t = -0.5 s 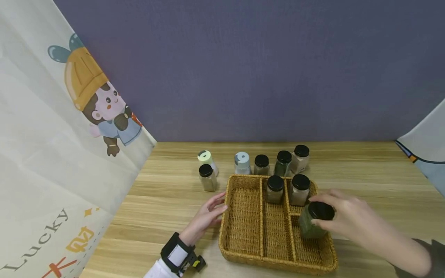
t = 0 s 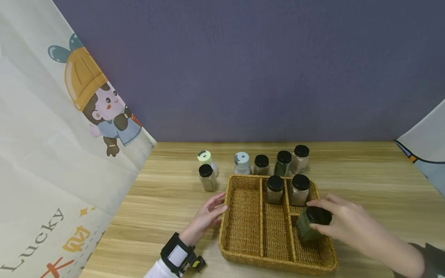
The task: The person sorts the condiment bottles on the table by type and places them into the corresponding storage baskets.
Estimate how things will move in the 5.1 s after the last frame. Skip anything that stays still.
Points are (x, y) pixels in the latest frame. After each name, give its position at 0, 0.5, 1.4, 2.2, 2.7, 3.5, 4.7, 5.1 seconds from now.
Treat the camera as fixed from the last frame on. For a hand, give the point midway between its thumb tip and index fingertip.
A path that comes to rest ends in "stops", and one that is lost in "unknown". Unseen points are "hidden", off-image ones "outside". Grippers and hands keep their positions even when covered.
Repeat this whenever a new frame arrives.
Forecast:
black-lidded jar of green herbs: (314, 223) (313, 226) (310, 228) stops
right hand: (312, 217) (311, 219) (309, 222) (307, 223) (307, 224) (306, 223) (317, 180) (316, 168)

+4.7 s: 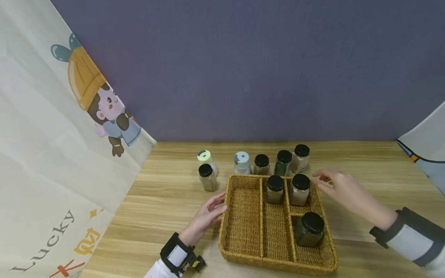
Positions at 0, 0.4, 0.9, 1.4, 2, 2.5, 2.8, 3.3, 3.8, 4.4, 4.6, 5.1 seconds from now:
right hand: (317, 180) (316, 168) (311, 157) (307, 150) (303, 150) (301, 151) (300, 151) (301, 152) (302, 153) (303, 151) (304, 150) (308, 145)

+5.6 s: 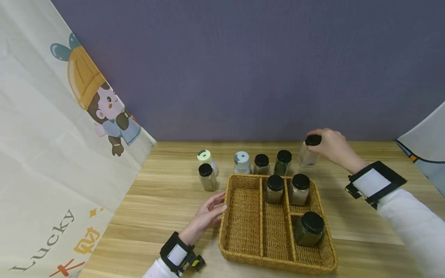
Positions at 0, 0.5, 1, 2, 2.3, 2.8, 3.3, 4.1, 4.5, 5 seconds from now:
black-lidded jar of pale seasoning: (310, 151) (313, 150) (313, 155) (315, 169) (315, 173) (313, 183) (309, 191) (306, 195) (304, 197) (302, 199)
right hand: (312, 141) (315, 139) (315, 143) (316, 158) (316, 162) (314, 172) (309, 181) (307, 187) (304, 191) (301, 195)

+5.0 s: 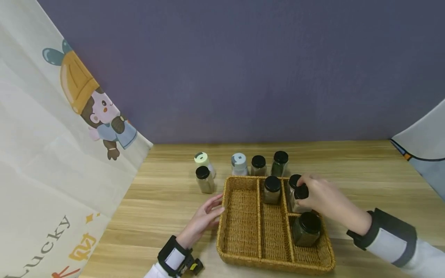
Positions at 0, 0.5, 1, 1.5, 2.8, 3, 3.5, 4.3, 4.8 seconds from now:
black-lidded jar of pale seasoning: (300, 199) (299, 201) (299, 201) (298, 201) (300, 210) stops
black-lidded jar of green herbs: (280, 164) (280, 164) (280, 164) (280, 164) (280, 164) (280, 164) (280, 164) (280, 164) (278, 174)
right hand: (299, 195) (298, 198) (297, 200) (297, 201) (299, 188) (300, 181) (299, 169) (291, 153) (283, 165)

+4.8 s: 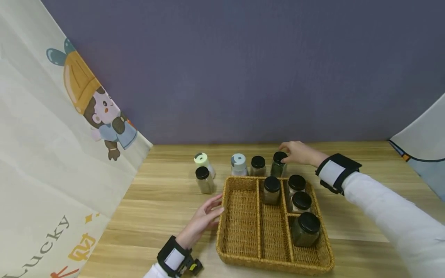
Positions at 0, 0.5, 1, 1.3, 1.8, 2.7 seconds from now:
black-lidded jar of green herbs: (279, 164) (279, 164) (277, 164) (277, 164) (280, 154) hidden

